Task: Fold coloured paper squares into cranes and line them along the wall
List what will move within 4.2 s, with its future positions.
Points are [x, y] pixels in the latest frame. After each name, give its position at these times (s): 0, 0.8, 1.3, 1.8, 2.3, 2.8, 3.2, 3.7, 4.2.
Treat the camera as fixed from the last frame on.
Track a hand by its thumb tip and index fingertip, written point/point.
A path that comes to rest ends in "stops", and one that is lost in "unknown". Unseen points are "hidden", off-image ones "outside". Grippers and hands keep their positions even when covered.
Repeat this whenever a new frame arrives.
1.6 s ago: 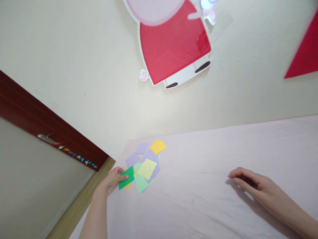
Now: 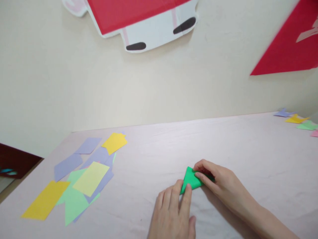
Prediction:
dark green paper square: [190, 180] [192, 179] [192, 179] [195, 177] [194, 179] [195, 179] [201, 193] [198, 186] [207, 185]
left hand: [190, 214]/[191, 186] [192, 206]/[194, 185] [191, 205]/[195, 186] [191, 207]/[195, 187] [184, 205]/[186, 192] [178, 213]/[180, 186] [197, 202]/[207, 181] [203, 203]/[204, 192] [196, 200]/[200, 191]
right hand: [197, 172]/[195, 174] [197, 170]/[195, 175] [196, 169]/[194, 174] [198, 181]/[193, 173] [211, 177]/[203, 168] [212, 177]/[203, 167] [210, 187]/[206, 194] [218, 195]/[199, 189] [224, 191]/[210, 190]

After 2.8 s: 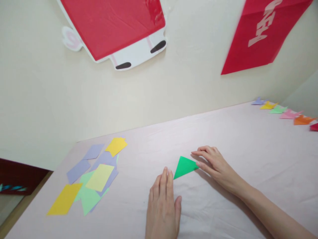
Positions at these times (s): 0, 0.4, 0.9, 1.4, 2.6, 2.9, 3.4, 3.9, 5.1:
dark green paper square: [185, 166] [188, 175] [187, 170] [195, 169] [190, 162] [190, 162] [190, 162] [191, 162] [193, 162]
left hand: [173, 194]/[173, 173] [186, 182]/[192, 165] [191, 182]/[192, 174] [187, 182]/[189, 175] [184, 185]/[192, 168] stops
right hand: [197, 162]/[191, 155] [195, 169]/[192, 175] [202, 175]/[187, 173] [207, 172]/[197, 172] [194, 157]/[191, 159] [194, 156]/[191, 159] [194, 156]/[191, 159] [195, 165]/[190, 160] [210, 161]/[193, 158]

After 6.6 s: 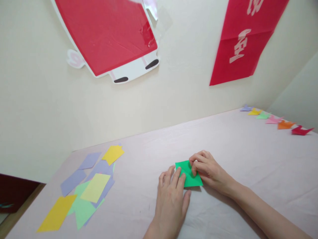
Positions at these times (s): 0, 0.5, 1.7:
dark green paper square: [188, 174] [184, 170] [184, 170]
left hand: [184, 189]/[188, 176] [180, 178]/[183, 182] [202, 205]/[188, 178]
right hand: [195, 170]/[195, 177] [189, 170]/[191, 175] [186, 163]/[187, 166]

